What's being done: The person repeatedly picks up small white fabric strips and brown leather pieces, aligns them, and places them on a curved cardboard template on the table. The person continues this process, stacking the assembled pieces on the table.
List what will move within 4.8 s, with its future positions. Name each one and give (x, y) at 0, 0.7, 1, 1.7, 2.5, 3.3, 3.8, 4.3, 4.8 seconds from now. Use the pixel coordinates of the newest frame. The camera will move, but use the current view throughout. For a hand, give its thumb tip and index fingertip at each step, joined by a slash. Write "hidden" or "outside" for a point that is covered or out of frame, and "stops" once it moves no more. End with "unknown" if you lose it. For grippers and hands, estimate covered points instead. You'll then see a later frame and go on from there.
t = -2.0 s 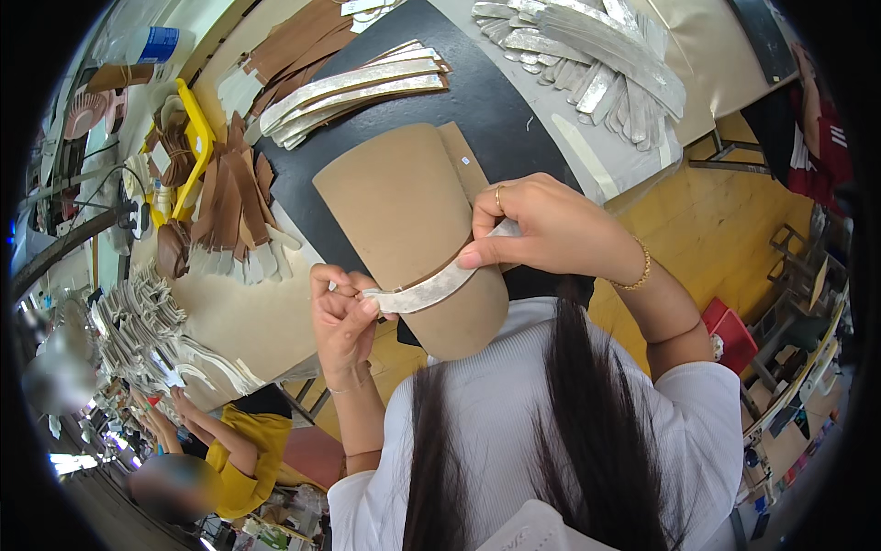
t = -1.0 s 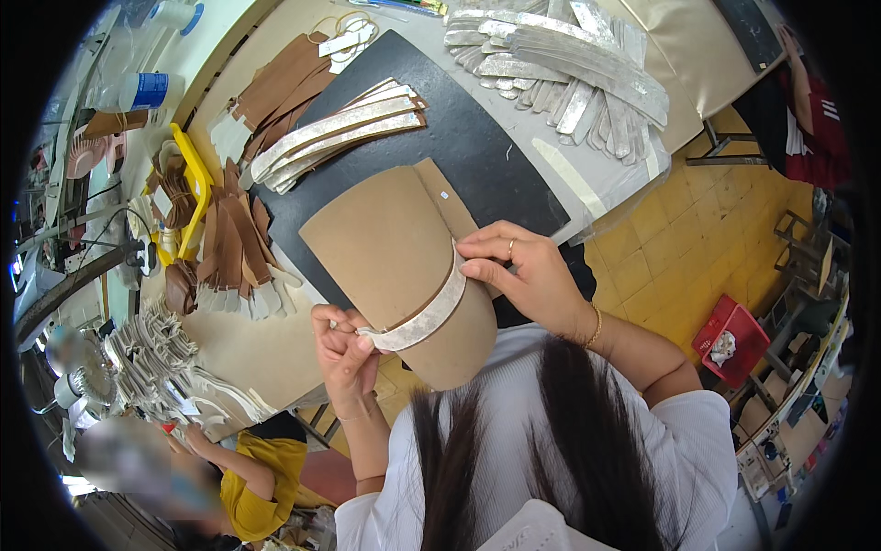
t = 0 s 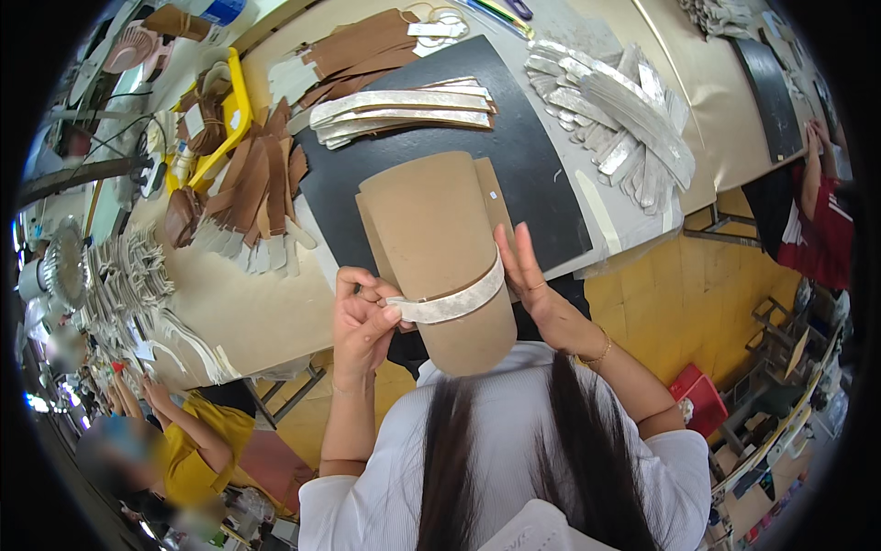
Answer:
silver strip with brown leather backing: (457, 304) (411, 128) (414, 139) stops
brown leather strip with pale tip: hidden hidden hidden hidden hidden (238, 234) (467, 250) (433, 242) (435, 242)
left hand: (393, 310)/(368, 279) (336, 139)/(342, 130) (326, 163)/(309, 145) (335, 214)/(268, 175) (283, 248)/(263, 245) (238, 253)/(239, 251) (335, 290)/(322, 249) (370, 265)/(370, 246) (371, 265)/(368, 245)
right hand: (548, 308)/(524, 221) (664, 187)/(612, 153) (759, 289)/(712, 171) unknown

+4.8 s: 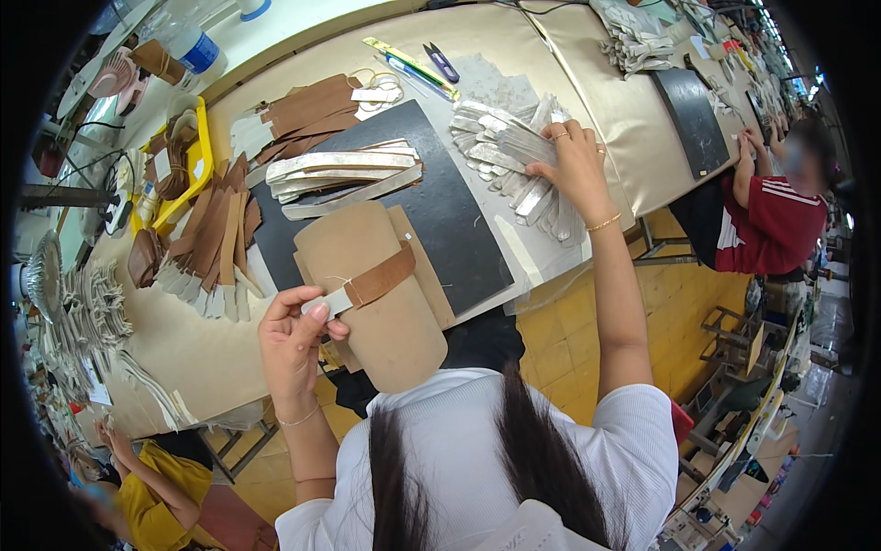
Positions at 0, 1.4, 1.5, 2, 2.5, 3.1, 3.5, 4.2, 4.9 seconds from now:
brown leather strip with pale tip: (372, 284) (373, 280) (373, 279) (375, 279) (374, 280) (378, 280) (377, 287) (353, 315) (359, 312)
bundle of silver strips: (540, 149) (618, 142) (592, 145) (510, 134) hidden hidden hidden hidden hidden
silver fabric strip: hidden hidden hidden hidden hidden (495, 153) (419, 249) (361, 300) (360, 300)
left hand: (318, 305)/(315, 288) (319, 302)/(317, 286) (319, 302)/(317, 286) (321, 303)/(319, 285) (322, 304)/(320, 290) (327, 306)/(325, 289) (315, 307)/(330, 291) (293, 301)/(339, 289) (335, 310)/(338, 282)
right hand: (532, 170)/(547, 136) (607, 137)/(618, 121) (592, 123)/(596, 111) (520, 117)/(547, 98) (514, 154)/(496, 148) (518, 150)/(512, 143) (428, 237)/(432, 230) (359, 293)/(384, 282) (364, 295)/(383, 282)

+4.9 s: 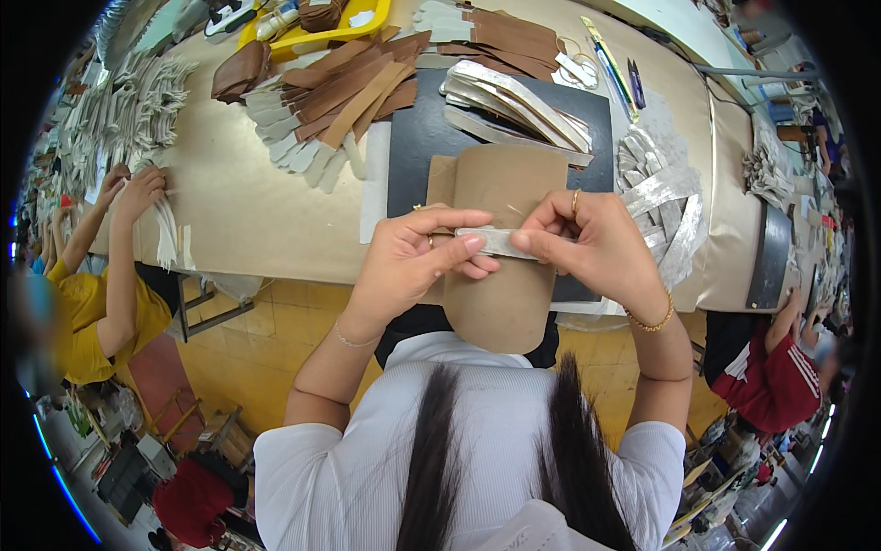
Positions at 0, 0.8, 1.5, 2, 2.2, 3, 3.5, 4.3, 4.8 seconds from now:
brown leather strip with pale tip: (496, 253) (516, 232) (517, 233) (505, 236) (501, 236) (490, 236) (495, 233) (519, 226) (504, 236)
silver fabric strip: (507, 244) (515, 244) (512, 245) (500, 248) (495, 248) (482, 250) (486, 246) (510, 236) (498, 249)
left hand: (476, 238)/(486, 212) (465, 235)/(459, 203) (444, 229)/(430, 191) (434, 230)/(423, 189) (434, 230)/(422, 189) (427, 229)/(414, 180) (425, 230)/(413, 183) (429, 228)/(409, 187) (444, 232)/(429, 185)
right hand: (520, 242)/(537, 240) (538, 245)/(552, 241) (555, 249)/(563, 250) (546, 245)/(552, 250) (543, 240)/(546, 246) (539, 226)/(534, 235) (538, 242)/(543, 227) (437, 359)/(458, 246) (552, 283)/(566, 211)

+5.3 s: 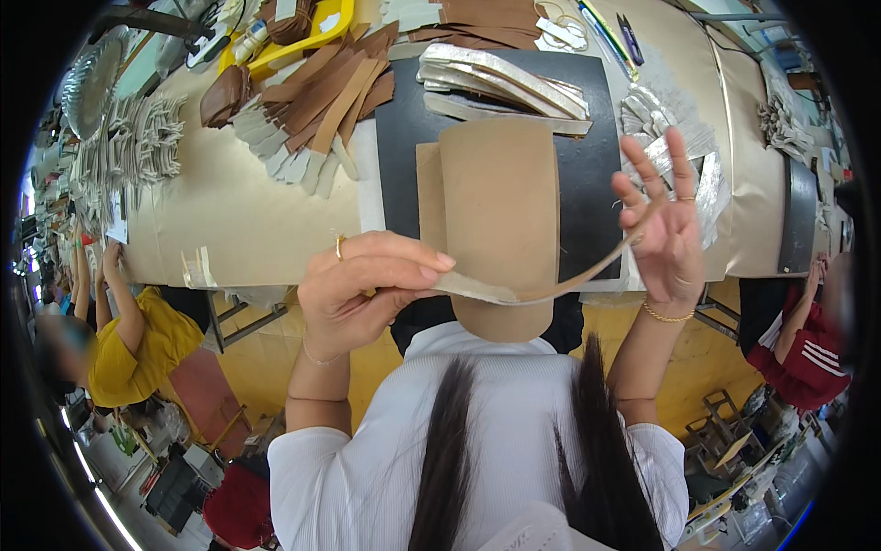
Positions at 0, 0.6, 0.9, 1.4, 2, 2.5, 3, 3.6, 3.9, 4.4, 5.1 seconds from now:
brown leather strip with pale tip: (553, 292) (523, 92) hidden hidden hidden hidden hidden hidden hidden hidden hidden
silver fabric strip: (537, 296) (526, 81) (506, 74) stops
brown leather strip with pale tip: hidden hidden hidden hidden (332, 123) (318, 121) (569, 268) (500, 267) (497, 266) (514, 244) (510, 246)
silver fabric strip: hidden hidden hidden hidden (730, 132) (769, 149) (788, 201) (500, 257) (499, 256) (511, 259) (506, 259)
left hand: (438, 288)/(426, 272) (427, 58)/(424, 44) (411, 88)/(402, 72) (308, 189)/(292, 180) (323, 180)/(306, 171) (284, 146)/(291, 139) (471, 256)/(477, 234) (413, 208)/(475, 231) (453, 233)/(479, 233) (460, 249)/(469, 230) (446, 250)/(423, 211)
right hand: (670, 235)/(663, 130) (625, 104)/(632, 82) (626, 121)/(629, 104) (666, 159)/(651, 145) (733, 138)/(732, 126) (763, 158)/(761, 140) (788, 216)/(783, 196) (514, 260)/(528, 262) (512, 254)/(530, 258) (529, 260)/(541, 257) (531, 262)/(562, 259)

